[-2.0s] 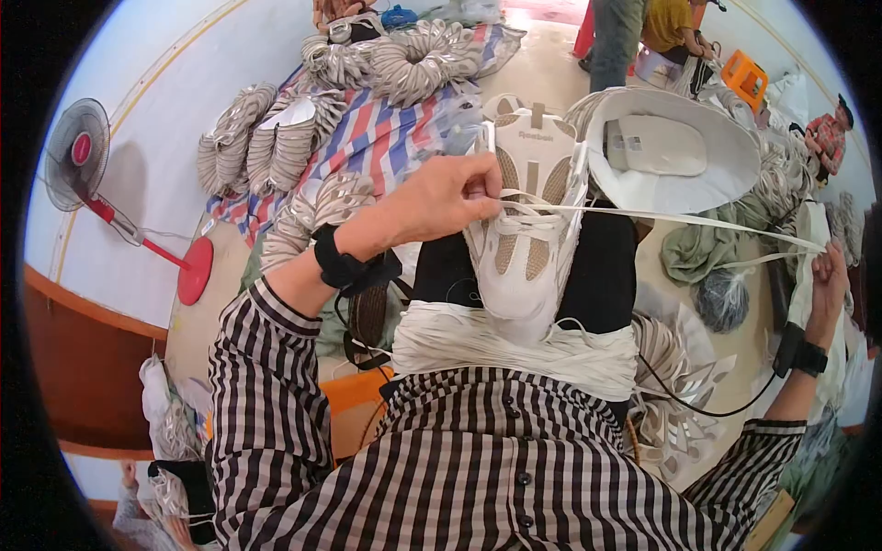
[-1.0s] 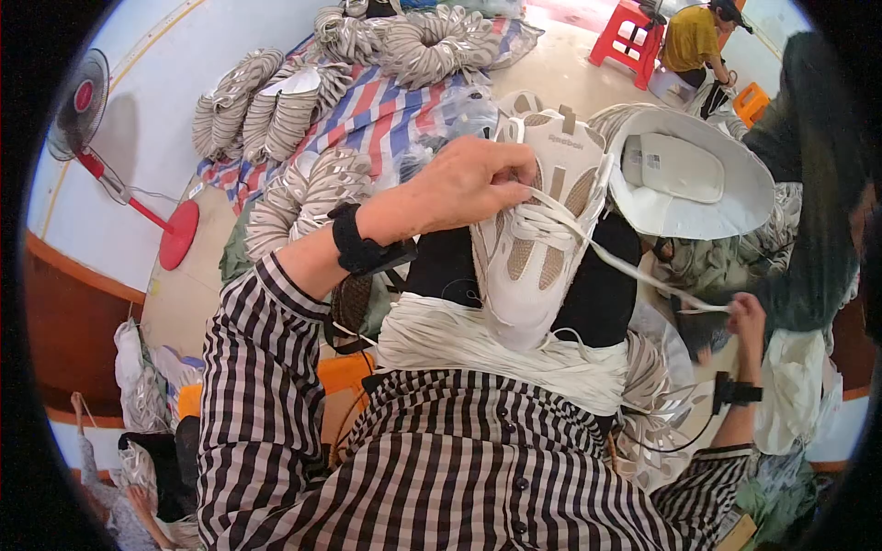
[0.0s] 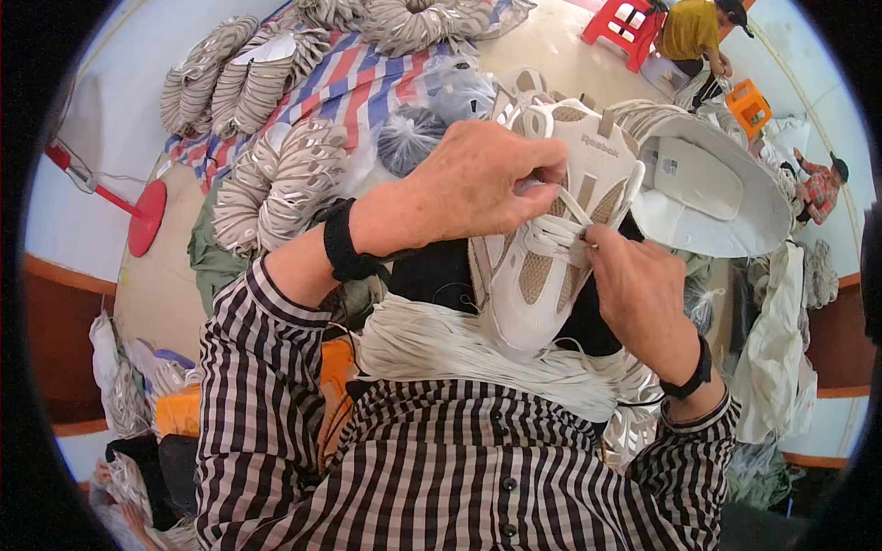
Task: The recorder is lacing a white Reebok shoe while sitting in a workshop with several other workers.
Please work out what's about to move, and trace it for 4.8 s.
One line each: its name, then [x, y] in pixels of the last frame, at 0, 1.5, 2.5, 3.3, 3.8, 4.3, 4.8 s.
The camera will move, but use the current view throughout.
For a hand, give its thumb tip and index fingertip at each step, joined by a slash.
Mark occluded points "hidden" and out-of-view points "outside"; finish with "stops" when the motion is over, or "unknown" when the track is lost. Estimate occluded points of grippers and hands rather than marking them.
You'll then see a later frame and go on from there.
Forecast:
left hand: [548, 189]/[544, 175] [547, 196]/[542, 185] [539, 197]/[544, 188] [446, 140]/[458, 131] [470, 138]/[481, 135] [482, 143]/[492, 145] [539, 172]/[534, 165]
right hand: [597, 256]/[596, 244] [573, 292]/[575, 271] [589, 260]/[591, 266] [596, 229]/[598, 233] [608, 235]/[612, 220] [617, 224]/[620, 218] [598, 257]/[594, 237]

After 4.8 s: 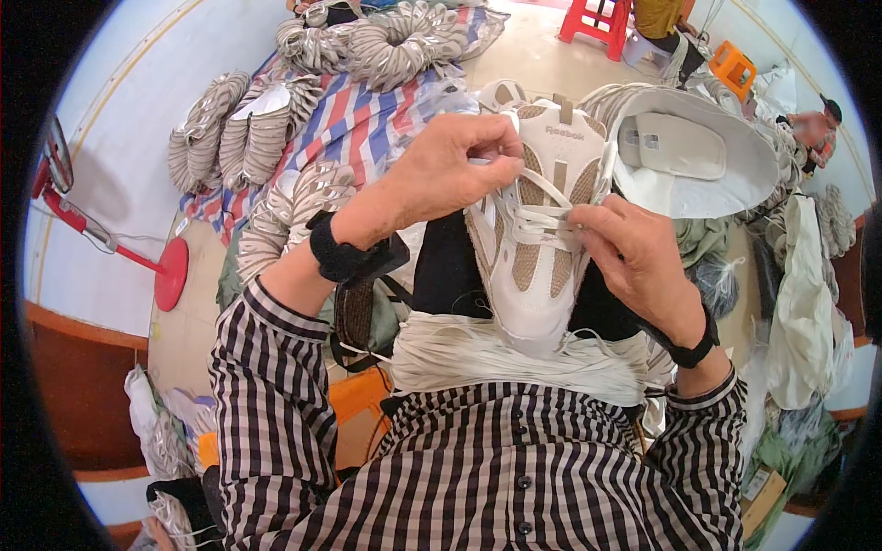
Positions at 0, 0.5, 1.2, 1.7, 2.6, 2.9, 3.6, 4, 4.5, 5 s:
white shoelace: [546, 208] [543, 209] [560, 212] [564, 212] [626, 192] [612, 190] [574, 187] [537, 188] [529, 199] [529, 204]
left hand: [512, 171]/[508, 166] [526, 184]/[524, 169] [501, 181]/[512, 164] [441, 169]/[465, 153] [396, 86]/[396, 66] [426, 27]/[429, 12] [367, 18]/[374, 7] [276, 175]/[273, 176] [208, 229]/[208, 228] [178, 274]/[172, 275]
right hand: [586, 240]/[576, 221] [581, 228]/[585, 221] [617, 228]/[619, 203] [687, 235]/[687, 230] [720, 242]/[717, 228] [713, 254]/[709, 243] [715, 281]/[713, 272] [742, 310]/[742, 305] [764, 365]/[765, 360] [786, 379]/[789, 374]

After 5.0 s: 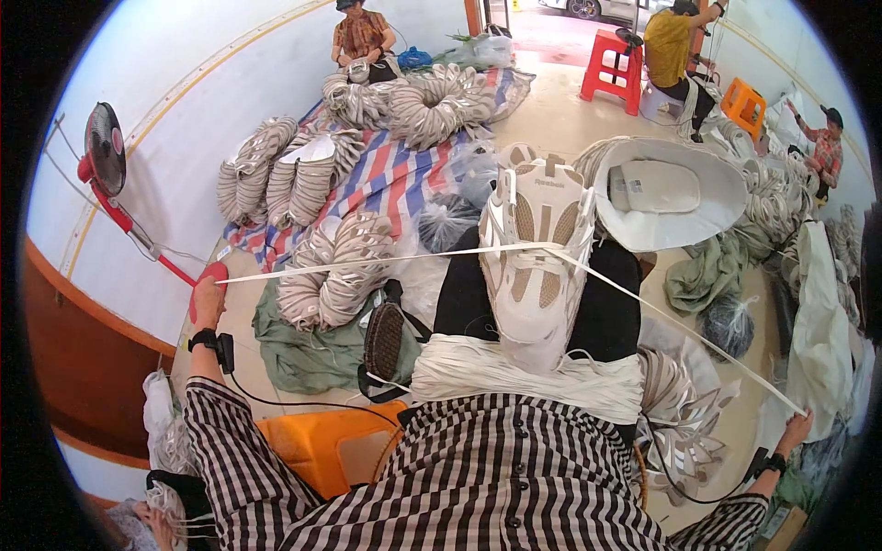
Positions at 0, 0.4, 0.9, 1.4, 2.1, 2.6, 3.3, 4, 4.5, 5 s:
left hand: [226, 290]/[220, 289] [226, 281]/[224, 285] [227, 310]/[228, 309] [282, 268]/[287, 262] [509, 237]/[512, 229] [511, 231]/[529, 213] [520, 232]/[535, 218] [514, 243]/[515, 241] [516, 248]/[515, 242] [526, 240]/[520, 233]
right hand: [803, 406]/[806, 400] [696, 294]/[697, 295] [593, 247]/[597, 252] [591, 248]/[600, 250] [595, 248]/[600, 252] [594, 246]/[597, 242] [599, 251]/[589, 227] [595, 261]/[592, 248] [581, 250]/[582, 249] [578, 241]/[578, 239]

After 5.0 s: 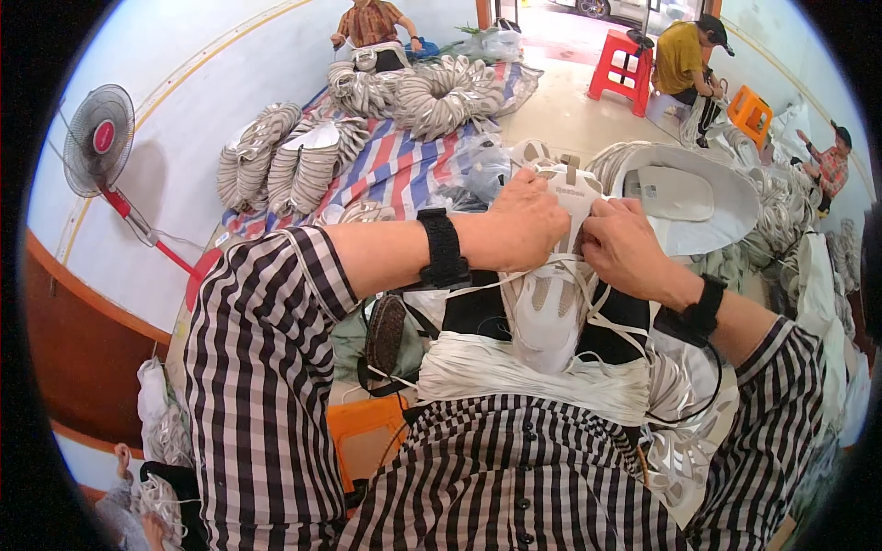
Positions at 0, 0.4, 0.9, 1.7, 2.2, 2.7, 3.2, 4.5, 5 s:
white shoelace: [557, 263] [562, 255] [570, 342] [558, 256] [573, 248] [564, 245] [557, 243] [568, 243] [564, 241]
white and beige Reebok shoe upper: [551, 273] [554, 243] [548, 317] [548, 317] [559, 269] stops
left hand: [537, 238]/[532, 231] [569, 326]/[577, 312] [614, 527]/[634, 515] [564, 195]/[563, 184] [542, 248]/[542, 240] [482, 211]/[496, 204] [300, 180]/[307, 172] [522, 242]/[528, 234] [525, 230]/[537, 217]
right hand: [589, 243]/[590, 241] [583, 206]/[588, 212] [299, 232]/[304, 220] [611, 314]/[609, 320] [688, 238]/[669, 246] [693, 248]/[681, 278] [602, 251]/[596, 249] [625, 238]/[623, 226] [719, 268]/[718, 256]

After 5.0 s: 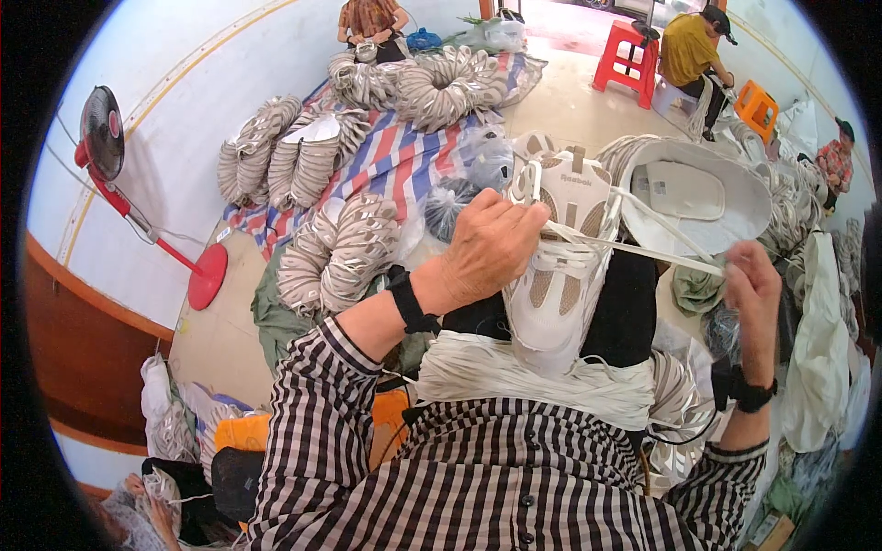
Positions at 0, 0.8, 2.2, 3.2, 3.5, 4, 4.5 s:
left hand: [527, 227]/[540, 213] [538, 246]/[540, 222] [510, 214]/[508, 210] [361, 221]/[359, 222] [299, 240]/[299, 241] [269, 272]/[271, 269] [267, 290]/[267, 289]
right hand: [730, 269]/[729, 257] [812, 278]/[810, 266] [654, 263]/[649, 254] [763, 343]/[762, 337] [778, 381]/[778, 376] [779, 378]/[779, 372] [631, 242]/[630, 241]

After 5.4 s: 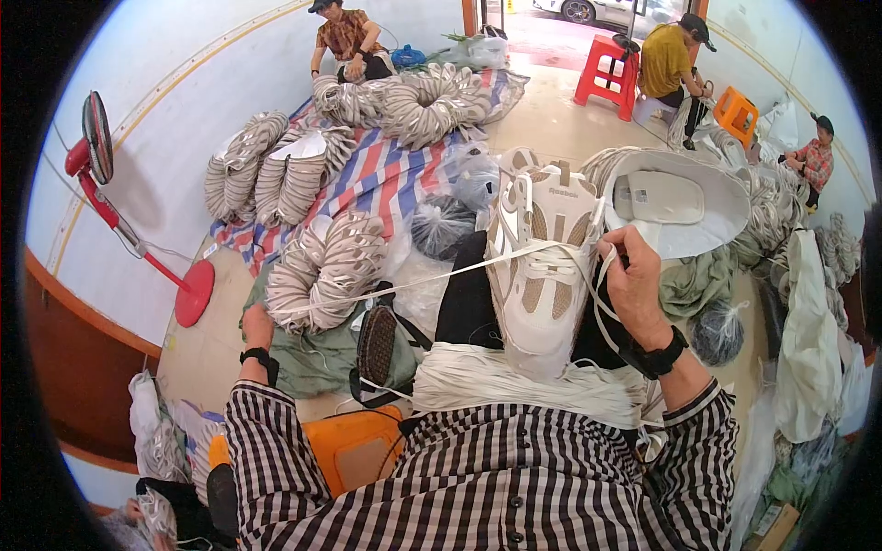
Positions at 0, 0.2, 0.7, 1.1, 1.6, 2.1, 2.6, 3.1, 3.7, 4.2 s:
left hand: [263, 313]/[264, 309] [286, 288]/[289, 280] [509, 227]/[509, 219] [510, 233]/[516, 223] [516, 228]/[531, 218] [517, 235]/[531, 222] [491, 227]/[515, 215] [523, 232]/[537, 225] [520, 238]/[519, 233] [529, 239]/[526, 233]
right hand: [605, 245]/[607, 244] [609, 249]/[604, 243] [604, 246]/[605, 248] [602, 245]/[605, 249] [600, 244]/[605, 250] [598, 244]/[603, 249] [611, 244]/[607, 234] [606, 257]/[593, 239] [596, 260]/[590, 249] [587, 249]/[582, 246]

